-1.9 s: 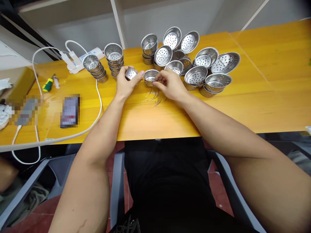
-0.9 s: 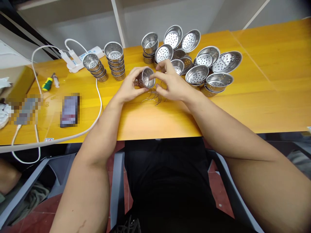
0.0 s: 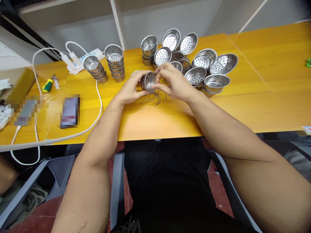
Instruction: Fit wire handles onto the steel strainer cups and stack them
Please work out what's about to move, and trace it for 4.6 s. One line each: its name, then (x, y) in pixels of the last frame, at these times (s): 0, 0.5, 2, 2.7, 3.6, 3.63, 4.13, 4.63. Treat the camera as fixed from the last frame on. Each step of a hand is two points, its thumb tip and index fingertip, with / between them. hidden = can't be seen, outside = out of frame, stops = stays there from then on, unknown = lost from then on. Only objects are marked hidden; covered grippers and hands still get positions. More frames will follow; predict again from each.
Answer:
perforated steel strainer cup: (148, 81) (139, 70) (136, 71) stops
perforated steel strainer cup: (175, 67) (175, 67) (149, 73) (148, 83) (151, 80) (150, 79) (139, 55) (136, 65)
left hand: (154, 95)/(153, 75) (145, 78)/(134, 66) (150, 80)/(150, 70) (149, 89)/(149, 83) (149, 83)/(148, 78) (149, 82)/(148, 78) (151, 94)/(149, 84) (152, 96)/(148, 79)
right hand: (149, 89)/(152, 85) (147, 100)/(153, 96) (150, 86)/(147, 86) (155, 94)/(157, 89) (153, 91)/(153, 80) (153, 89)/(153, 81) (137, 64)/(141, 66) (149, 85)/(149, 83)

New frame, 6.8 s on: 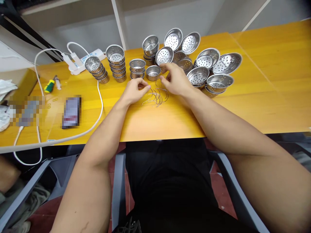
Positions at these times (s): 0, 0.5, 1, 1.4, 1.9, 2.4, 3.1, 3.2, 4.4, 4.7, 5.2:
perforated steel strainer cup: (165, 56) (165, 56) (161, 51) (150, 75) (151, 78) (150, 78) (145, 70) (147, 71) (154, 70) stops
perforated steel strainer cup: hidden hidden hidden (163, 61) (163, 61) (163, 61) (163, 61) (163, 61) (167, 63) (173, 54) (145, 75)
perforated steel strainer cup: hidden hidden hidden hidden hidden hidden hidden hidden (165, 73) (167, 62) (139, 82)
left hand: (149, 88)/(147, 87) (151, 90)/(149, 89) (155, 89)/(149, 72) (156, 85)/(147, 65) (158, 89)/(152, 71) (157, 88)/(151, 71) (150, 85)/(139, 63) (151, 86)/(141, 65) (153, 93)/(149, 93) (154, 91)/(149, 91) (151, 87)/(148, 71)
right hand: (156, 78)/(157, 67) (159, 74)/(162, 64) (159, 64)/(160, 63) (152, 88)/(146, 77) (151, 92)/(150, 90) (148, 86)/(152, 82) (156, 98)/(159, 89) (155, 96)/(157, 87) (159, 72)/(166, 72) (163, 62)/(169, 65) (146, 93)/(147, 83)

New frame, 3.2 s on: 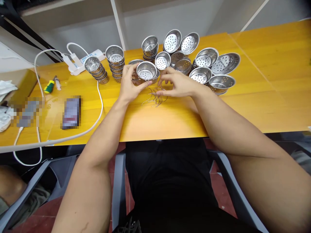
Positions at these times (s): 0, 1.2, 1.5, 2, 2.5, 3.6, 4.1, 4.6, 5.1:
perforated steel strainer cup: (146, 71) (153, 70) stops
perforated steel strainer cup: (163, 61) (167, 64) (173, 54) (145, 75) (148, 76) (147, 77) (151, 67) stops
perforated steel strainer cup: hidden (164, 73) (167, 63) (139, 82) (141, 81) (140, 84) (145, 83) (148, 83) (149, 81)
left hand: (150, 86)/(141, 65) (152, 93)/(149, 93) (153, 91)/(149, 91) (150, 87)/(148, 71) (156, 89)/(148, 68) (152, 88)/(147, 72) (151, 95)/(142, 73) (153, 97)/(151, 73) (153, 97)/(150, 76)
right hand: (155, 96)/(157, 87) (159, 72)/(166, 72) (163, 63)/(168, 65) (146, 93)/(146, 83) (152, 80)/(153, 81) (153, 89)/(152, 86) (153, 74)/(150, 66) (151, 93)/(151, 89) (153, 91)/(155, 87)

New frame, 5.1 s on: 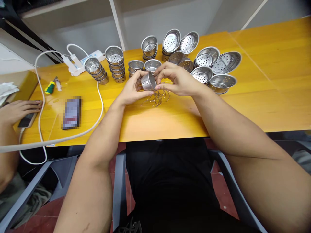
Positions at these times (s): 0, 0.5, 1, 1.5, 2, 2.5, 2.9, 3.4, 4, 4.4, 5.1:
perforated steel strainer cup: (149, 82) (147, 80) (147, 80) (151, 76) (153, 61) stops
perforated steel strainer cup: (186, 66) (186, 66) (186, 66) (186, 66) (186, 66) (186, 66) (182, 67) (158, 76) (148, 79) (148, 81) (149, 87)
left hand: (153, 98)/(149, 77) (152, 96)/(150, 76) (147, 83)/(147, 81) (151, 88)/(147, 73) (156, 90)/(146, 90) (158, 90)/(148, 92) (158, 93)/(149, 94) (157, 98)/(150, 63) (157, 90)/(152, 72) (157, 93)/(148, 75) (154, 101)/(150, 85)
right hand: (153, 91)/(155, 87) (155, 90)/(153, 86) (160, 84)/(164, 80) (155, 90)/(153, 86) (153, 69)/(146, 64) (155, 68)/(147, 58) (175, 58)/(178, 62) (157, 68)/(157, 66) (143, 87)/(149, 89) (151, 91)/(149, 87) (153, 94)/(157, 90)

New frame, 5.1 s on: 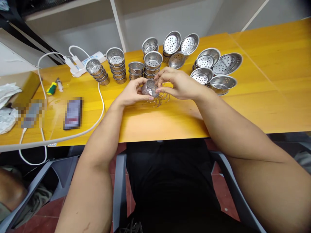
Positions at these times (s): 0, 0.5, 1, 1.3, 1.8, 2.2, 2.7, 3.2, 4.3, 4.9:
perforated steel strainer cup: (150, 88) (148, 87) (162, 42) (155, 54) stops
perforated steel strainer cup: (176, 61) (176, 61) hidden hidden hidden (172, 66) (148, 83) (148, 85) (131, 61) (138, 58)
left hand: (154, 101)/(150, 86) (151, 85)/(146, 87) (145, 76)/(144, 83) (153, 81)/(145, 86) (156, 91)/(147, 91) (157, 97)/(151, 85) (157, 96)/(152, 74) (158, 96)/(153, 79) (141, 72)/(123, 46) (141, 67)/(134, 66)
right hand: (154, 95)/(158, 91) (158, 99)/(159, 90) (164, 55)/(156, 56) (161, 58)/(157, 50) unknown

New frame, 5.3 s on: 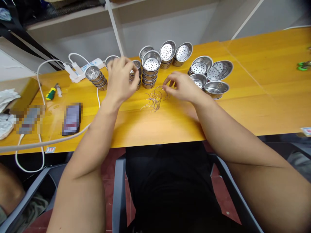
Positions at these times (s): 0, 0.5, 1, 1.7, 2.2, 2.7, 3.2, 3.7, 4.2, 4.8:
perforated steel strainer cup: (146, 51) (146, 51) (165, 54) (190, 57) (192, 46) (148, 99) (142, 92) (143, 93) (136, 88) (164, 81)
perforated steel strainer cup: hidden hidden hidden (187, 63) (187, 54) (139, 102) (135, 95) (136, 95) (130, 93) (138, 94)
leaning stack of steel strainer cups: (167, 52) (167, 52) hidden hidden hidden (195, 52) stops
leaning stack of steel strainer cups: (183, 53) (183, 53) hidden hidden hidden (205, 45) stops
left hand: (141, 77)/(137, 79) (152, 116)/(142, 118) (152, 115)/(142, 117) (153, 115)/(144, 117) (154, 113)/(146, 115) (149, 113)/(149, 88) (149, 103)/(141, 84) (149, 102)/(142, 86) (143, 96)/(135, 87) (145, 105)/(140, 84)
right hand: (162, 88)/(163, 86) (163, 58)/(141, 34) unknown

